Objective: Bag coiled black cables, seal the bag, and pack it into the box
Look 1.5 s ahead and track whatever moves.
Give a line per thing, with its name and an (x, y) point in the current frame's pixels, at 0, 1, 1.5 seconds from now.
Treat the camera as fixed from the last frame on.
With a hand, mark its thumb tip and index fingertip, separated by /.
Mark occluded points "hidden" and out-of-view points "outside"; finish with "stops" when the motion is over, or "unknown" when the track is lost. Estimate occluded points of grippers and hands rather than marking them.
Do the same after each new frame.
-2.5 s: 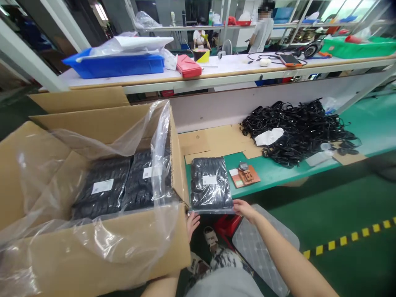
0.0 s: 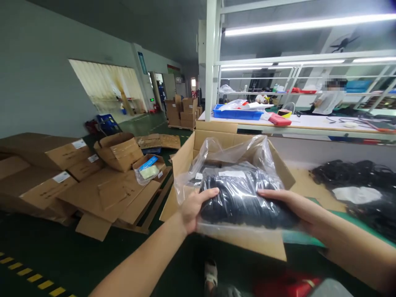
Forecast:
bag of coiled black cables: (238, 198) (204, 173) (203, 170)
left hand: (218, 193)/(220, 195) (197, 176)/(192, 171) (168, 198)/(183, 185)
right hand: (258, 195)/(256, 200) (210, 177)/(210, 178) (198, 174)/(198, 168)

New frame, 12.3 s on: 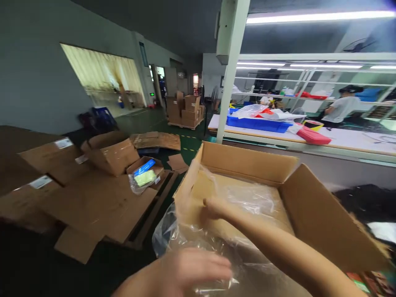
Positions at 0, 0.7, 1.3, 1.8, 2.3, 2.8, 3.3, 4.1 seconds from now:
clear plastic box liner: (217, 235) (229, 233) (234, 218) (237, 208) (234, 203) (239, 206) stops
large cardboard box: (254, 223) (254, 223) (238, 237) (242, 224) (242, 224) (236, 215) (243, 223) (235, 223)
left hand: (212, 264)/(208, 249) outside (191, 282)/(201, 261) (221, 186)/(216, 189) (218, 184)/(216, 186) (187, 190)/(189, 178) (225, 230)/(221, 216) (226, 231)/(221, 216)
right hand: (203, 208)/(206, 206) (163, 217)/(178, 229) (232, 200)/(236, 209) (268, 225)/(265, 221) (258, 194)/(255, 193) (267, 207)/(265, 202) (357, 225)/(339, 217) (240, 211)/(240, 195)

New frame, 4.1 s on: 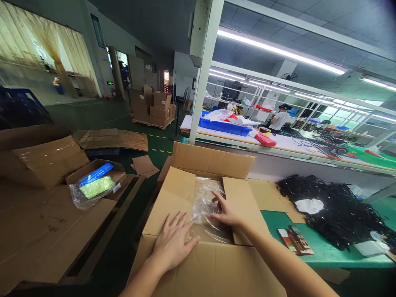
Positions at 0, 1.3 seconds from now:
left hand: (198, 238)/(193, 222) (189, 240)/(191, 225)
right hand: (212, 214)/(211, 197) outside

